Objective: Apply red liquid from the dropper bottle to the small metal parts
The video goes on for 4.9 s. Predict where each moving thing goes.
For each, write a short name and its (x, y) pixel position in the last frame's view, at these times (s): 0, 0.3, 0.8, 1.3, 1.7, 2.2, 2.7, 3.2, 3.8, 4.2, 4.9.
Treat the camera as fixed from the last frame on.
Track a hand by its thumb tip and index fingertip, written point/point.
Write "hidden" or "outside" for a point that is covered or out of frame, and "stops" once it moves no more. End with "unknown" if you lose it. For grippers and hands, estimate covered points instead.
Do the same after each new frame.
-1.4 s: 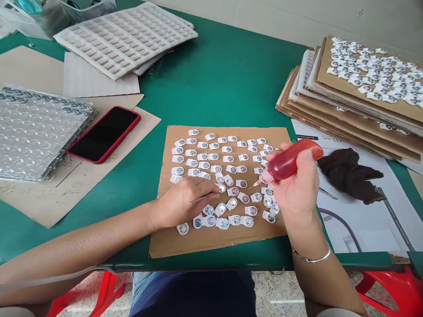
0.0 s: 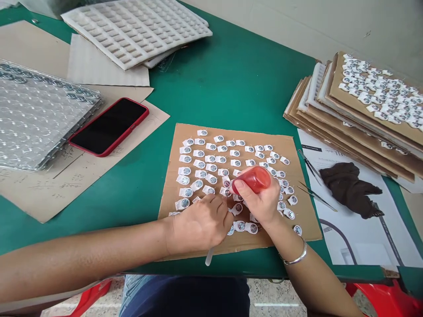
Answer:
red dropper bottle: (252, 180) (251, 181) (251, 180) (251, 180) (251, 180) (254, 179) (257, 181) (255, 185) (275, 212) (266, 209) (264, 210)
metal tweezers: (215, 236) (215, 236) (215, 235) (215, 234) (215, 234) (214, 227) (211, 208) (211, 199) (209, 192) stops
left hand: (223, 216)/(220, 219) (223, 217)/(220, 220) (223, 216)/(220, 220) (223, 215)/(220, 222) (223, 215)/(221, 220) (221, 212)/(220, 217) (224, 203)/(221, 211) (224, 200)/(223, 208) (223, 195)/(222, 203) stops
right hand: (237, 181)/(239, 183) (236, 181)/(237, 185) (236, 179)/(237, 183) (237, 179)/(238, 182) (237, 178)/(238, 181) (240, 176)/(242, 178) (238, 180)/(246, 178) (236, 188)/(245, 182) (264, 209)/(273, 200) (255, 206)/(266, 198) (252, 207)/(263, 198)

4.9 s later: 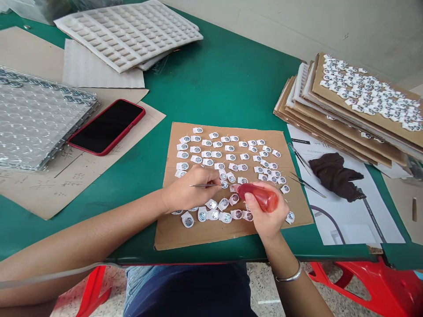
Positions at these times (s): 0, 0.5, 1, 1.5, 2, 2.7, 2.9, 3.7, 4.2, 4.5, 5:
red dropper bottle: (257, 196) (256, 199) (255, 200) (256, 199) (255, 200) (252, 200) (252, 200) (300, 141) (261, 153) (258, 154) (229, 166)
metal tweezers: (208, 186) (206, 186) (208, 184) (206, 181) (206, 179) (207, 179) (206, 179) (184, 172) (184, 193) (186, 193) (191, 222)
left hand: (219, 187)/(219, 195) (218, 187)/(219, 193) (217, 186)/(218, 194) (217, 185)/(217, 191) (218, 185)/(219, 189) (219, 184)/(220, 189) (219, 185)/(220, 189) (207, 177)/(206, 174) (200, 192)/(203, 192) (199, 191)/(202, 194) (202, 205)/(201, 209)
right hand: (246, 195)/(256, 185) (245, 197)/(255, 187) (244, 198)/(254, 188) (245, 197)/(254, 188) (244, 198)/(253, 188) (241, 198)/(250, 188) (241, 199)/(249, 188) (299, 133)/(289, 130) (258, 143)/(253, 147) (253, 144)/(251, 147) (212, 168)/(218, 164)

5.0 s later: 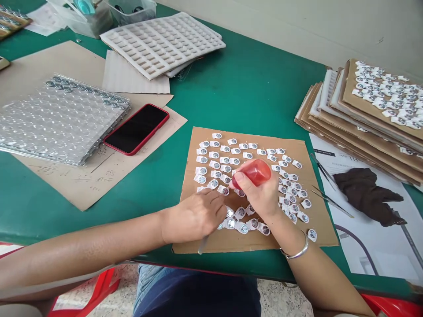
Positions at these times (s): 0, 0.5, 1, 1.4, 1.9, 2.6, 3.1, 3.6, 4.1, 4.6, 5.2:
red dropper bottle: (252, 174) (245, 176) (246, 175) (246, 175) (247, 174) (250, 173) (247, 176) (292, 214) (262, 219) (257, 217) (255, 220)
metal tweezers: (210, 227) (211, 233) (211, 233) (210, 232) (211, 232) (205, 220) (206, 214) (205, 200) (204, 203) stops
left hand: (222, 211)/(219, 215) (222, 213)/(218, 216) (222, 213)/(219, 215) (222, 212)/(219, 215) (222, 212)/(218, 215) (216, 207)/(213, 215) (220, 204)/(220, 212) (216, 199)/(220, 204) (217, 200)/(217, 207) stops
right hand: (235, 176)/(240, 171) (229, 177)/(235, 174) (230, 175)/(235, 174) (231, 174)/(235, 175) (233, 173)/(236, 174) (234, 173)/(240, 171) (228, 180)/(238, 177) (274, 210)/(285, 195) (248, 218)/(261, 204) (245, 216)/(256, 203) (241, 219)/(253, 206)

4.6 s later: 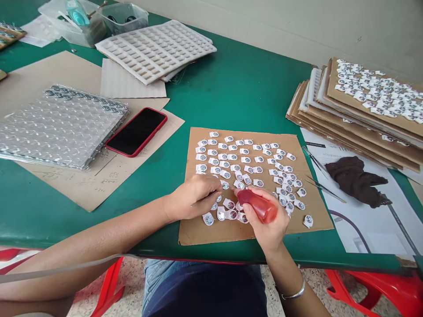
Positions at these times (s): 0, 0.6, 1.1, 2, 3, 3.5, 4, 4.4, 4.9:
red dropper bottle: (256, 205) (255, 207) (255, 197) (257, 188) (256, 188) (255, 189) (253, 189) (264, 186) (293, 162)
metal tweezers: (206, 198) (207, 197) (207, 191) (205, 187) (206, 188) (205, 186) (205, 185) (205, 187) (196, 180)
left hand: (218, 193)/(218, 199) (218, 193)/(216, 200) (218, 191)/(220, 197) (219, 188)/(219, 194) (218, 189)/(221, 192) (218, 188)/(220, 192) (218, 188)/(220, 191) (219, 189)/(221, 191) (215, 183)/(216, 184)
right hand: (245, 206)/(254, 192) (242, 208)/(251, 195) (243, 197)/(248, 186) (247, 187)/(249, 179) (248, 187)/(249, 180) (245, 189)/(247, 181) (243, 189)/(246, 179) (258, 185)/(258, 176) (284, 161)/(280, 153)

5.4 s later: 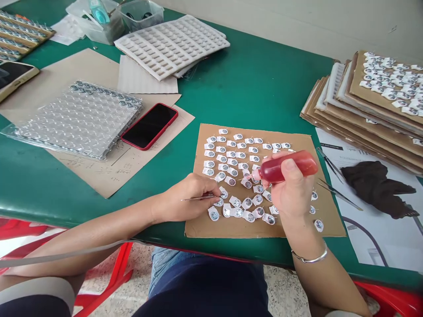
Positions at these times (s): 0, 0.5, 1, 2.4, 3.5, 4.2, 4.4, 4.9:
red dropper bottle: (286, 167) (281, 169) (248, 179) (245, 177) (248, 176) (249, 178) (249, 179) (265, 183)
metal tweezers: (200, 198) (201, 201) (206, 229) (206, 234) (205, 228) (201, 206) (201, 206) (200, 194)
left hand: (218, 199)/(221, 201) (217, 199)/(218, 205) (217, 215)/(215, 218) (219, 214)/(215, 216) (216, 212)/(214, 217) (218, 201)/(219, 207) (218, 201)/(220, 207) (217, 197)/(217, 201)
right hand: (283, 160)/(275, 159) (276, 163)/(269, 161) (233, 181)/(236, 176) (231, 178)/(233, 177) (234, 176)/(237, 174) (236, 177)/(240, 175) (235, 178)/(239, 177) (247, 189)/(252, 174)

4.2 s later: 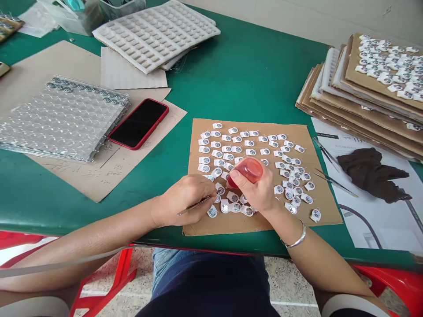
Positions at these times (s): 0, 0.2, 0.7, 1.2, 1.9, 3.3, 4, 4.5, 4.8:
red dropper bottle: (245, 173) (245, 174) (261, 177) (264, 213) (254, 211) (253, 210) (251, 212) (248, 211) (270, 207)
metal tweezers: (196, 204) (196, 204) (195, 192) (196, 186) stops
left hand: (214, 198)/(215, 204) (214, 198)/(217, 204) (214, 194)/(214, 198) (213, 193)/(213, 195) (213, 193)/(214, 195) (212, 192)/(214, 194) stops
right hand: (231, 172)/(235, 171) (231, 173)/(235, 173) (243, 184)/(247, 169) (252, 212)/(263, 197) (244, 210)/(253, 198) (243, 210)/(251, 197) (239, 211)/(247, 199) (237, 212)/(246, 198) (267, 206)/(271, 194)

